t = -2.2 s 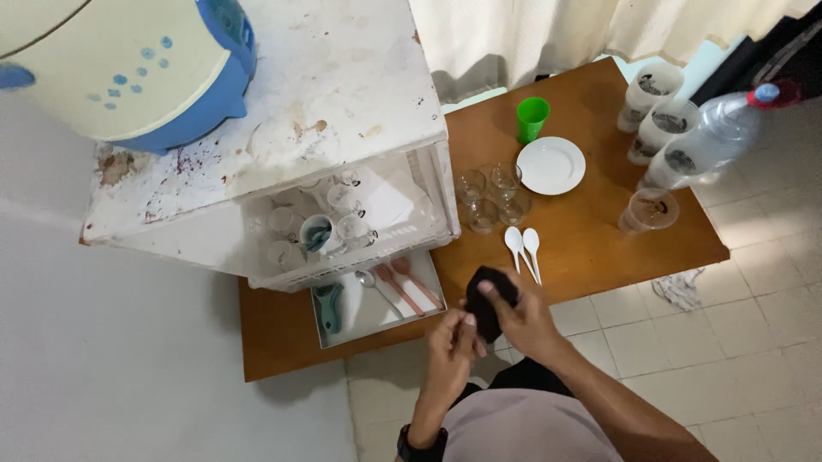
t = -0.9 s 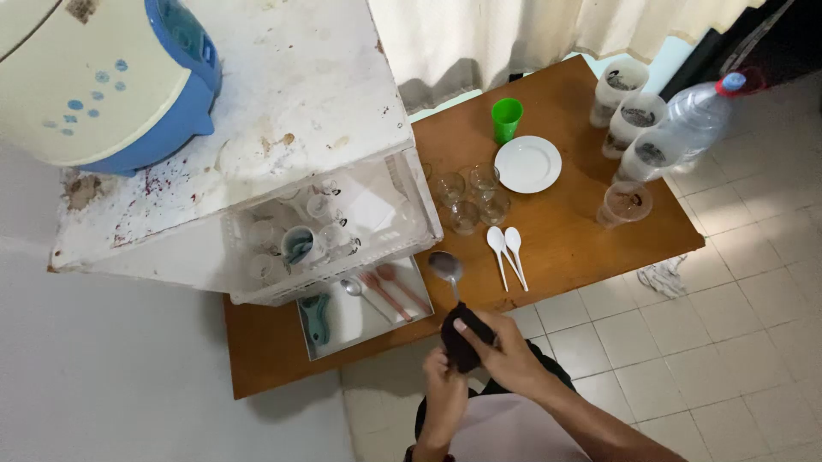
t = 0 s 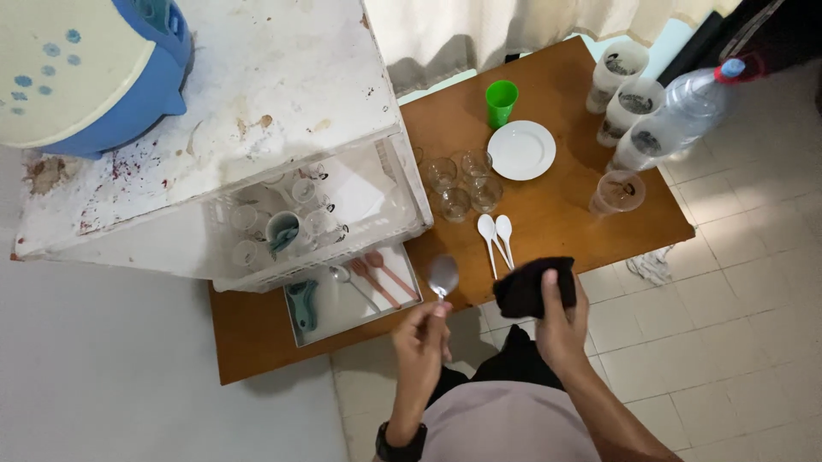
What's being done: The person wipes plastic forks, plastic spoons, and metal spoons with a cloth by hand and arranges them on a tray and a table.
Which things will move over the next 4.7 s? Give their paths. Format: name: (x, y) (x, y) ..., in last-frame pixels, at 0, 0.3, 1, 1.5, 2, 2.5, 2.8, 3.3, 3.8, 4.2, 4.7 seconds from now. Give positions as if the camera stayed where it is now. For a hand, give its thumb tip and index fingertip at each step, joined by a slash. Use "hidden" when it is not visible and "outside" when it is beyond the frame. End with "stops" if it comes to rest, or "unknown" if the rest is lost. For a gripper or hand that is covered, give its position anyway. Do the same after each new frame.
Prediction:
black cloth: (530, 289) (485, 296) (484, 313) (479, 293) (491, 296) (456, 349) (458, 287) (452, 261) stops
metal spoon: (442, 300) (463, 320) (457, 322) (455, 304) (496, 259) (421, 306) (371, 324) (362, 324) (349, 289) (357, 286) (359, 283)
left hand: (440, 309)/(450, 309) (462, 325)/(471, 329) (455, 331)/(451, 332) (460, 307)/(461, 306) (463, 311)/(469, 309) (415, 303)/(427, 302) (360, 319)/(370, 314) (354, 321)/(364, 319) (345, 297)/(356, 298) (351, 305)/(352, 302) (352, 306)/(351, 300)
right hand: (548, 269)/(528, 267) (476, 292)/(476, 262) (474, 310)/(471, 298) (480, 283)/(467, 284) (489, 284)/(480, 291) (450, 348)/(447, 341) (460, 298)/(457, 278) (399, 313)/(401, 306) (368, 317)/(368, 310) (370, 304)/(373, 300) (370, 302)/(371, 289)

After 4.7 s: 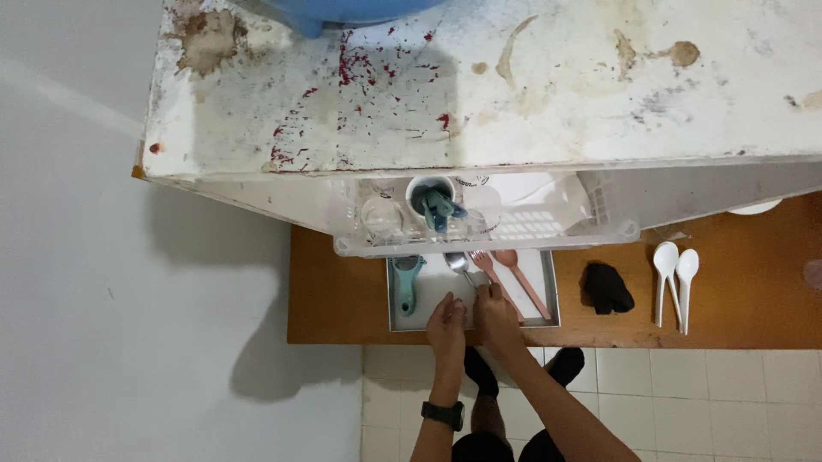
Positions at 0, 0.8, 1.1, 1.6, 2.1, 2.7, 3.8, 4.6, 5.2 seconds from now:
black cloth: (606, 289) (606, 289) (606, 289) (606, 289) (606, 289) (593, 323) outside outside outside
white plastic spoon: (686, 282) (686, 282) (687, 284) (697, 284) (598, 321) (557, 344) (683, 438) (696, 457) outside
left hand: (459, 305)/(452, 294) (559, 330)/(557, 321) (621, 343)/(615, 335) (645, 341)/(636, 332) (603, 313)/(600, 309) (577, 344)/(576, 342) outside/(691, 436) (684, 453)/(676, 445) outside
right hand: (474, 303)/(481, 290) (657, 315)/(661, 313) (687, 301)/(694, 297) (702, 295)/(704, 299) (625, 335)/(624, 330) (605, 329)/(601, 313) outside/(706, 461) outside/(766, 425) outside

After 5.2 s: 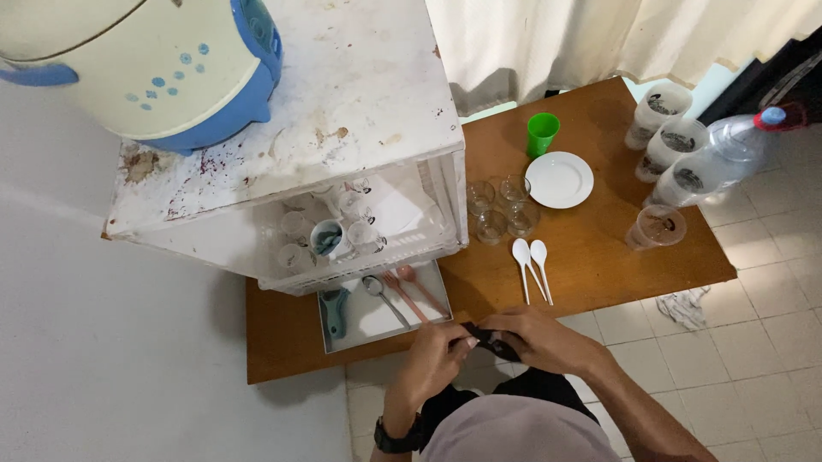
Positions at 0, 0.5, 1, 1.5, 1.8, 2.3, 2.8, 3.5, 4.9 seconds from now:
black cloth: (493, 341) (479, 342) (489, 345) (494, 320) (494, 324) (486, 302) (494, 295) (479, 349) (502, 341)
white plastic spoon: (471, 343) (467, 346) (473, 337) (480, 319) (481, 318) (479, 308) (515, 270) (428, 304) (481, 338)
left hand: (475, 343)/(468, 343) (464, 348)/(459, 349) (469, 342)/(466, 341) (478, 324)/(482, 335) (478, 328)/(478, 337) (477, 315)/(483, 321) (481, 318)/(484, 321) (413, 288)/(431, 289) (473, 343)/(475, 343)
right hand: (494, 343)/(479, 331) (483, 344)/(489, 338) (484, 339)/(486, 331) (490, 315)/(488, 306) (489, 323)/(489, 309) (491, 297)/(491, 288) (506, 287)/(497, 305) (480, 334)/(480, 333) (516, 338)/(482, 322)

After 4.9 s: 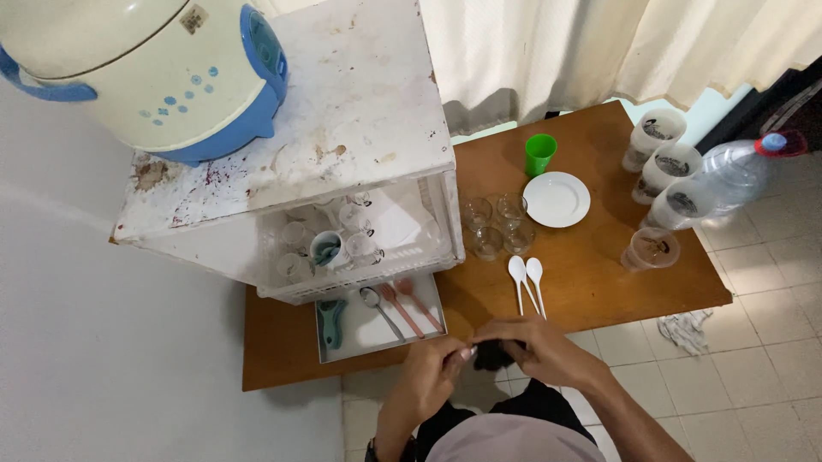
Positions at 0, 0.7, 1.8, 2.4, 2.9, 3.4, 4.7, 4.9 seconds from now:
black cloth: (491, 354) (498, 349) (480, 322) (446, 382) (457, 287) (467, 283) stops
white plastic spoon: (471, 350) (476, 351) (483, 290) (394, 324) (382, 348) (364, 328) (364, 305) (365, 305)
left hand: (463, 355)/(465, 355) (468, 356)/(466, 356) (441, 328)/(446, 322) (385, 324)/(391, 319) (374, 348)/(384, 350) (362, 329)/(370, 332) (347, 343)/(350, 339) (347, 344)/(349, 340)
right hand: (506, 352)/(473, 335) (509, 347)/(482, 332) (482, 325)/(479, 319) (449, 378)/(449, 379) (455, 305)/(457, 282) (378, 346)/(381, 339) (367, 319)/(375, 324) (367, 320)/(374, 321)

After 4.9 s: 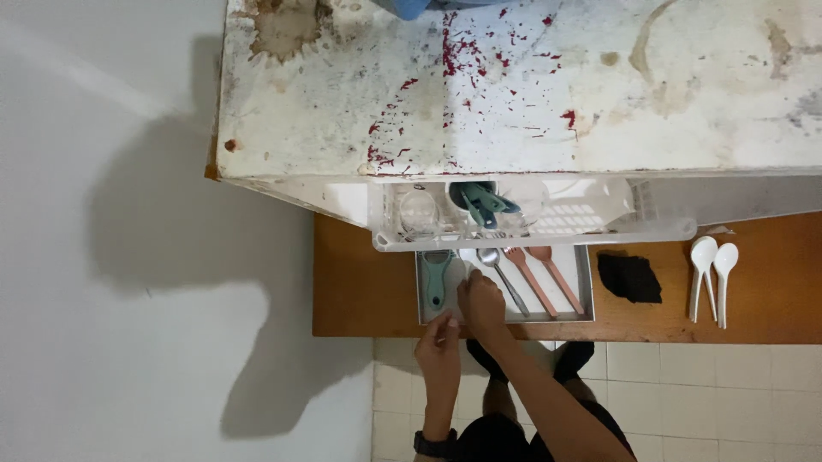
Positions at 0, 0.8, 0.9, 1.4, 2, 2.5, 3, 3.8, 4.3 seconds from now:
black cloth: (628, 277) (628, 277) (628, 277) (628, 277) (628, 277) (628, 277) (612, 300) (609, 361) (797, 433)
white plastic spoon: (723, 277) (723, 277) (723, 277) (721, 273) (740, 276) (630, 333) (567, 342) (546, 355) hidden
left hand: (453, 321)/(451, 312) (491, 317)/(489, 306) (517, 317)/(515, 307) (671, 338)/(661, 327) (715, 335)/(697, 324) (640, 324)/(631, 316) (585, 341)/(584, 354) (581, 363)/(572, 354) (650, 406)/(643, 416)
right hand: (464, 282)/(472, 286) (526, 302)/(532, 300) (582, 303)/(586, 302) (722, 288)/(728, 282) (748, 288)/(750, 289) (668, 327)/(679, 305) (624, 310)/(620, 296) (654, 356)/(630, 339) outside/(789, 438)

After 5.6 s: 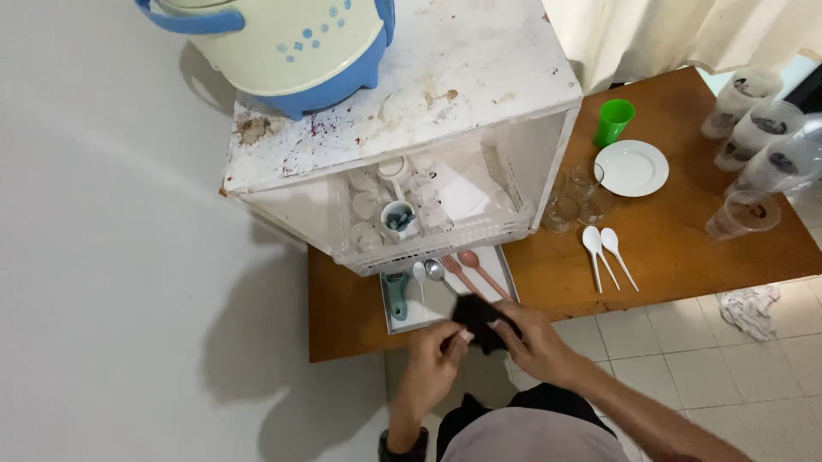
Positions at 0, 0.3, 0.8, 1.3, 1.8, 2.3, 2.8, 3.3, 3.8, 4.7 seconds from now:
black cloth: (483, 322) (483, 324) (489, 321) (528, 329) (509, 386) (499, 376) (547, 293) (528, 355) (533, 356) (552, 321)
white plastic spoon: hidden hidden hidden (529, 298) (481, 339) (463, 323) (497, 324) (500, 337) (503, 352) (540, 291)
left hand: (465, 337)/(463, 339) (474, 339)/(476, 344) (498, 340)/(508, 345) (487, 340)/(488, 332) (466, 323)/(469, 325) (457, 317)/(473, 316) (492, 333)/(507, 339) (501, 368)/(501, 361) (502, 353)/(503, 360) (504, 336)/(507, 334)
right hand: (491, 323)/(485, 313) (493, 330)/(486, 318) (512, 321)/(499, 319) (533, 312)/(518, 326) (509, 382)/(510, 378) (502, 379)/(501, 379) (557, 314)/(549, 293) (545, 363)/(517, 341) (545, 359)/(509, 335) (546, 300)/(534, 326)

